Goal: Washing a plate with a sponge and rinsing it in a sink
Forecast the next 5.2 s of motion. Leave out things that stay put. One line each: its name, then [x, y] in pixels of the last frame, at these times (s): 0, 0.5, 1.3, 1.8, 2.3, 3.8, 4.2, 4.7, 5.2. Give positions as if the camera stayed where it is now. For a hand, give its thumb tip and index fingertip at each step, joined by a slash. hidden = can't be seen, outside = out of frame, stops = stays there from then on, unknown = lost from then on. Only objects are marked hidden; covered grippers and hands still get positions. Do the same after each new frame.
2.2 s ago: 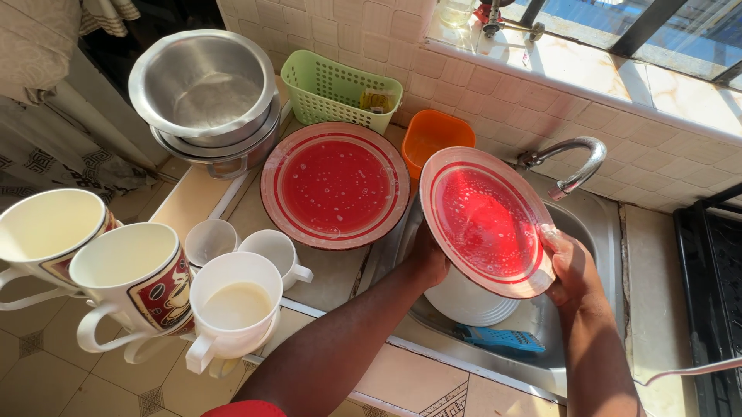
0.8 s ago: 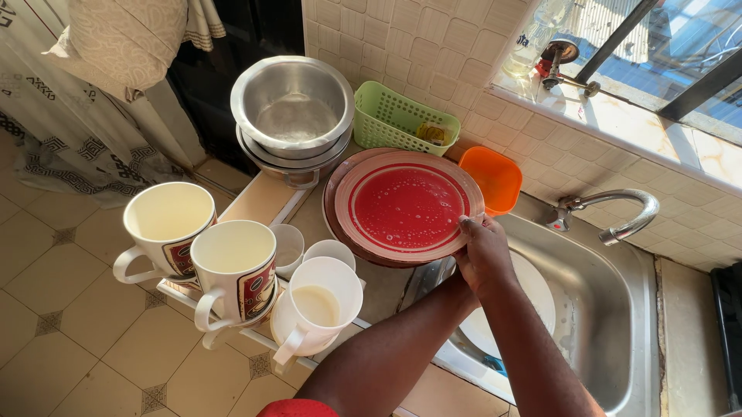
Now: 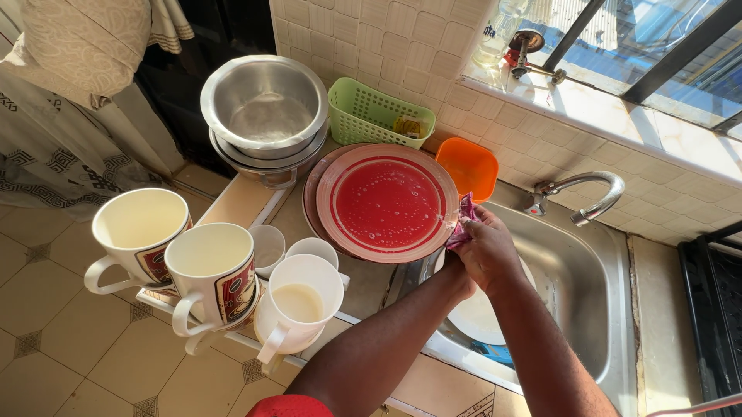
white plate: [482, 306] [482, 306] [531, 286] [557, 296] [536, 303] [610, 283] [608, 267] [589, 271] [576, 279]
purple scouring sponge: [463, 222] [472, 223] [543, 293] [521, 306] [515, 306] [566, 280] [571, 285] [563, 307] [615, 261]
left hand: [468, 232]/[460, 212] [448, 242]/[458, 247] [464, 236]/[463, 245] [474, 242]/[464, 247] [443, 248]/[442, 255] [471, 252]/[458, 257] [467, 249]/[460, 243] [470, 262]/[470, 250] [475, 268]/[470, 258]
right hand: [459, 218]/[459, 201] [476, 224]/[481, 212] [536, 295]/[540, 287] [529, 306]/[526, 303] [525, 308]/[523, 305] [574, 279]/[577, 279] [581, 287]/[582, 285] [574, 313]/[570, 307] [615, 270]/[620, 261]

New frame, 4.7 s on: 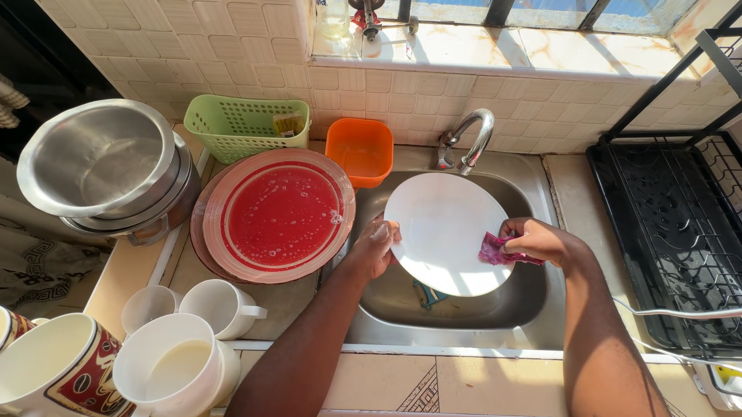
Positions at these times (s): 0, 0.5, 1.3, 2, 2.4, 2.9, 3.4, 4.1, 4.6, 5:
white plate: [449, 234] [455, 242] [470, 243] [459, 235] [486, 254] [485, 254] [486, 255] [476, 258] [479, 263] [481, 275]
purple scouring sponge: [499, 249] [529, 190] [454, 215] [492, 236] [453, 194] [470, 193] [467, 193] [487, 192] [489, 199] [445, 215]
left hand: [400, 238]/[401, 225] [409, 241]/[408, 231] [424, 247]/[427, 236] [417, 245]/[418, 228] [429, 251]/[435, 246] [435, 254]/[439, 248] [436, 254]/[441, 247] [437, 258]/[443, 246] [444, 263]/[441, 243] [438, 265]/[454, 243]
right hand: [509, 251]/[505, 247] [530, 199]/[533, 190] [450, 224]/[450, 214] [496, 244]/[486, 232] [466, 216]/[449, 203] [480, 210]/[467, 201] [468, 206]/[463, 199] [480, 201]/[485, 192] [489, 202]/[493, 198] [463, 228]/[446, 223]

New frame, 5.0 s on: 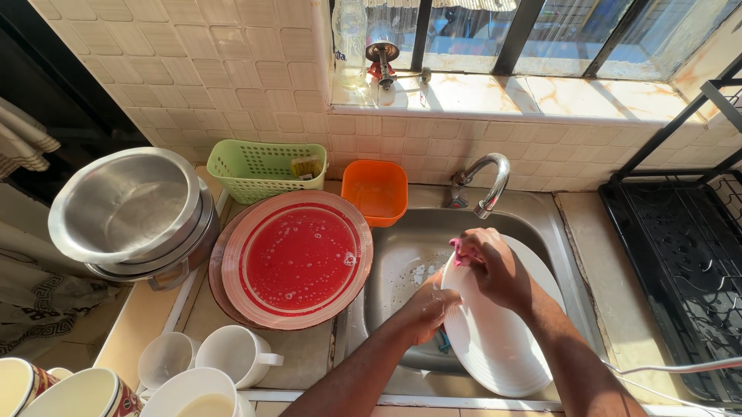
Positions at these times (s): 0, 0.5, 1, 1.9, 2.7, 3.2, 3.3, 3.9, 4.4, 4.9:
white plate: [502, 313] [490, 299] [488, 287] [496, 293] [491, 283] [489, 294] [492, 298] [484, 281] [491, 277] [473, 267]
purple scouring sponge: [461, 250] [489, 233] [440, 237] [489, 230] [504, 232] [485, 234] [472, 237] [492, 228] [447, 233] [437, 262]
left hand: [458, 301]/[472, 279] [449, 298]/[461, 270] [446, 291]/[449, 279] [449, 297]/[460, 263] [452, 297]/[446, 254] [462, 289]/[458, 251] [459, 290]/[457, 248] [451, 276]/[445, 243] [445, 246]/[451, 252] [428, 239]/[430, 238]
right hand: [481, 263]/[464, 258] [489, 238]/[483, 235] [445, 254]/[442, 250] [481, 227]/[483, 226] [503, 234]/[510, 224] [482, 236]/[484, 224] [469, 242]/[467, 229] [490, 230]/[492, 219] [447, 248]/[445, 235] [438, 272]/[429, 258]

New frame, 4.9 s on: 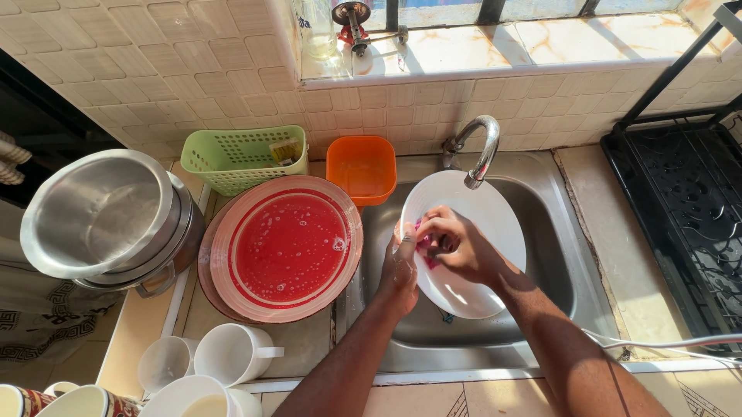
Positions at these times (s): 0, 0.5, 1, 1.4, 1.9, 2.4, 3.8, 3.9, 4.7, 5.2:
white plate: [463, 244] [460, 242] [448, 236] [439, 233] [433, 230] [439, 228] [487, 266] [488, 264] [459, 241] [443, 242]
purple scouring sponge: [427, 241] [464, 200] [445, 237] [424, 240] [468, 238] [416, 276] [447, 205] [431, 217] [435, 289] [494, 258]
left hand: [412, 221]/[417, 218] [408, 225]/[414, 219] [391, 224]/[396, 212] [385, 221]/[394, 212] [381, 222]/[386, 209] [379, 220]/[379, 213] [425, 229]/[442, 235] [421, 226]/[440, 233] [400, 227]/[401, 215] [394, 225]/[397, 215]
right hand: [429, 252]/[418, 239] [464, 214]/[459, 202] [453, 246]/[443, 233] [437, 254]/[426, 242] [473, 246]/[467, 243] [425, 279]/[417, 276] [451, 219]/[446, 216] [435, 228]/[430, 226] [439, 294]/[431, 290] [489, 263]/[486, 255]

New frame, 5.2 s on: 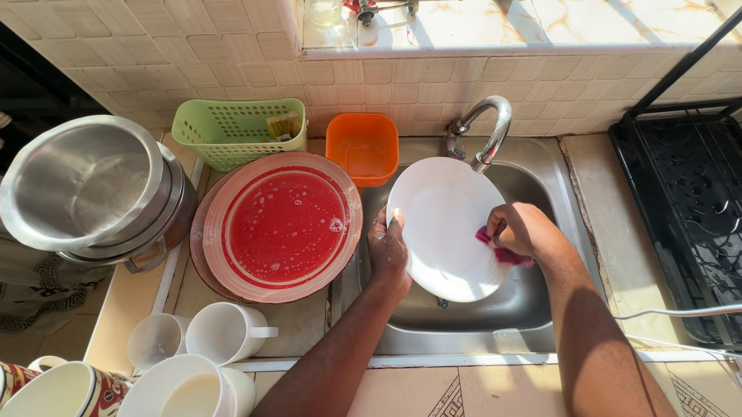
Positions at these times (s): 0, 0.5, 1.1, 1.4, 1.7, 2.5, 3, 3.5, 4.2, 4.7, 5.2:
white plate: [449, 229] [468, 241] [475, 249] [472, 246] [473, 249] [458, 234] [455, 231] [448, 224] [484, 250] [483, 246] [474, 243]
purple scouring sponge: [499, 247] [482, 186] [431, 204] [474, 186] [422, 209] [433, 239] [434, 225] [478, 278] [472, 177] [419, 241] [426, 269]
left hand: [400, 210]/[402, 199] [417, 209]/[427, 209] [424, 210]/[434, 211] [420, 211]/[432, 215] [418, 209]/[431, 209] [405, 209]/[414, 199] [398, 208]/[406, 199] [393, 205]/[399, 195] [423, 211]/[438, 214] [408, 209]/[425, 215] [408, 226]/[414, 217]
right hand: [493, 252]/[490, 244] [482, 195]/[484, 184] [436, 217]/[432, 207] [475, 193]/[475, 181] [421, 230]/[418, 212] [442, 238]/[431, 213] [435, 222]/[435, 208] [471, 278]/[466, 274] [474, 196]/[476, 176] [417, 256]/[410, 238] [419, 278]/[413, 268]

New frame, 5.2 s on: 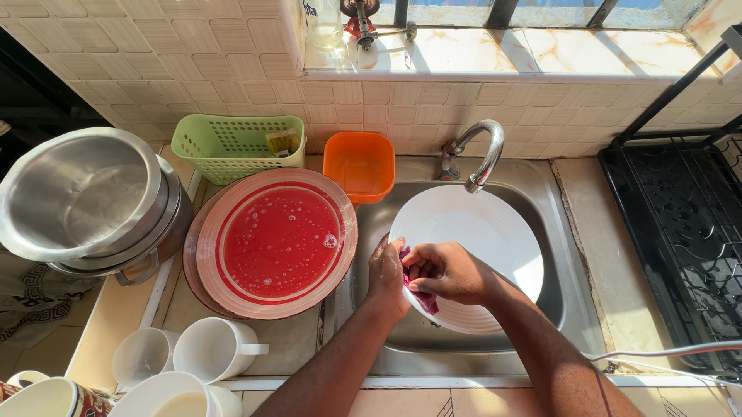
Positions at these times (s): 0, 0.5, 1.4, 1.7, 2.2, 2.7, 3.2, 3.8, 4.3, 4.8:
white plate: [466, 258] [446, 238] [444, 247] [454, 255] [457, 260] [459, 260] [456, 260] [454, 253] [447, 245] [446, 247]
purple scouring sponge: [419, 283] [442, 294] [482, 241] [478, 206] [464, 204] [448, 204] [441, 209] [409, 241] [429, 291] [480, 236]
left hand: [401, 240]/[407, 231] [389, 227]/[388, 213] [398, 226]/[401, 211] [406, 229]/[413, 222] [409, 232]/[420, 233] [402, 235]/[415, 233] [401, 235]/[413, 233] [397, 229]/[409, 223] [391, 228]/[401, 222] [395, 221]/[405, 216]
right hand: [411, 291]/[406, 281] [446, 299]/[436, 285] [482, 244]/[481, 230] [483, 219]/[479, 208] [469, 217]/[466, 205] [463, 226]/[445, 208] [455, 229]/[437, 212] [411, 252]/[406, 245] [442, 288]/[436, 289] [490, 241]/[484, 231]

